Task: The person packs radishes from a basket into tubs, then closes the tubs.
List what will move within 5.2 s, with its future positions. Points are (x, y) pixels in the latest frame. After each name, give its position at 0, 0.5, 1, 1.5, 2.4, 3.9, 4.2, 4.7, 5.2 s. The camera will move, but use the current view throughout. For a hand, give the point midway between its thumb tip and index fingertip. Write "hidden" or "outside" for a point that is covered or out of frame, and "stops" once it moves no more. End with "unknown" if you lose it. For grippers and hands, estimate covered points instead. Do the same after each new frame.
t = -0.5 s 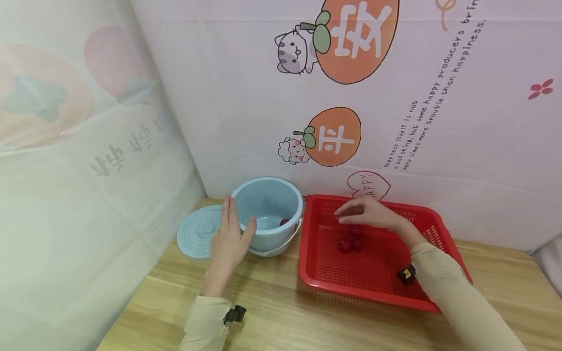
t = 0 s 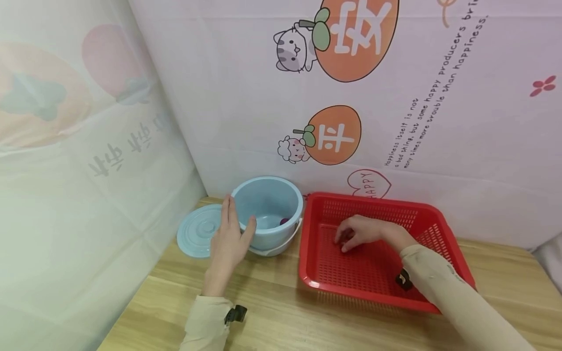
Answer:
small red radish: (344, 241) (345, 243) (339, 225) (347, 192) (297, 188) (276, 200) (275, 201) (276, 205) hidden
right hand: (345, 247) (349, 250) (342, 227) (352, 191) (302, 188) (279, 201) (278, 203) stops

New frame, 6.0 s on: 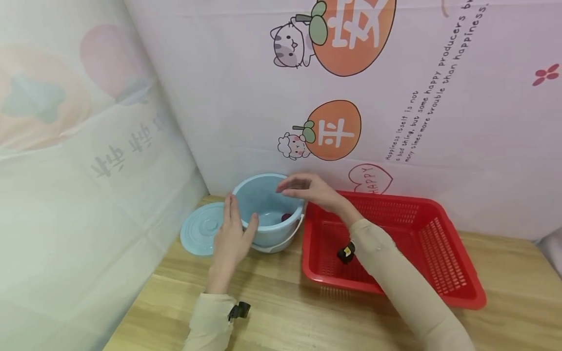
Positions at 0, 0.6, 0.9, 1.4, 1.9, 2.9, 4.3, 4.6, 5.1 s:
small red radish: hidden (359, 224) (359, 224) (359, 224) (354, 214) (343, 192) (287, 197) (285, 200) (287, 208)
right hand: (288, 191) (345, 194) (362, 193) (357, 218) unknown

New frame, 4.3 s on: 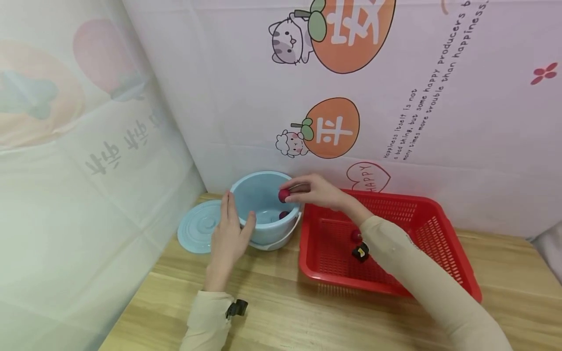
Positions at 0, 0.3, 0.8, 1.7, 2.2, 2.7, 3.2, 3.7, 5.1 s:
small red radish: (284, 195) (283, 198) (284, 207) hidden hidden hidden hidden hidden hidden
small red radish: (357, 236) (357, 236) (357, 236) (357, 236) (357, 236) (357, 236) (357, 236) (361, 232) (346, 194)
right hand: (290, 195) (287, 199) (287, 200) (290, 199) (299, 200) (347, 200) (352, 222) (363, 242) (346, 196)

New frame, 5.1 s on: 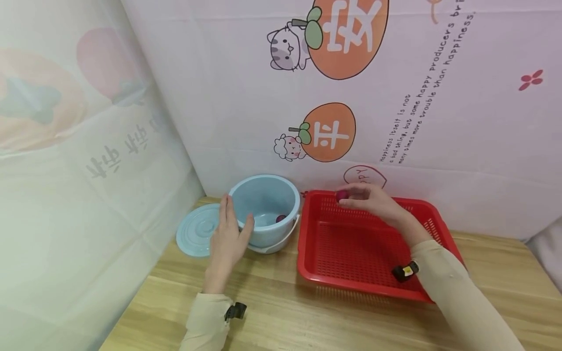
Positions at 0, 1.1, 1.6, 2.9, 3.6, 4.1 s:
small red radish: (342, 196) (283, 191) (281, 195) hidden hidden hidden
right hand: (343, 199) (285, 193) (282, 198) (284, 203) (317, 210) (297, 221)

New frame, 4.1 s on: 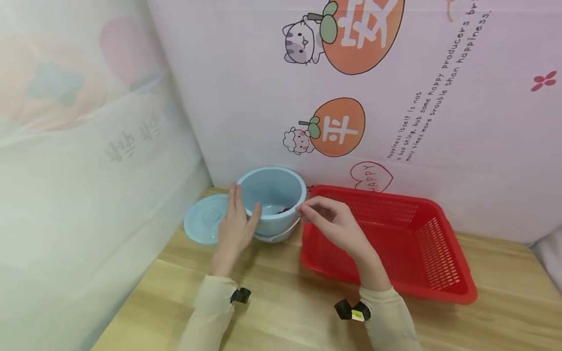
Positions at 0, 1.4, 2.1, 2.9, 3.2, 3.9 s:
light blue round tub lid: (210, 218) (211, 220) (192, 254) (193, 240) (233, 213) (270, 190)
left hand: (254, 193) (197, 218) (174, 254) (175, 245) (216, 215) (258, 188)
right hand: (305, 212) (227, 214) (214, 247) (221, 235) (259, 213) (293, 190)

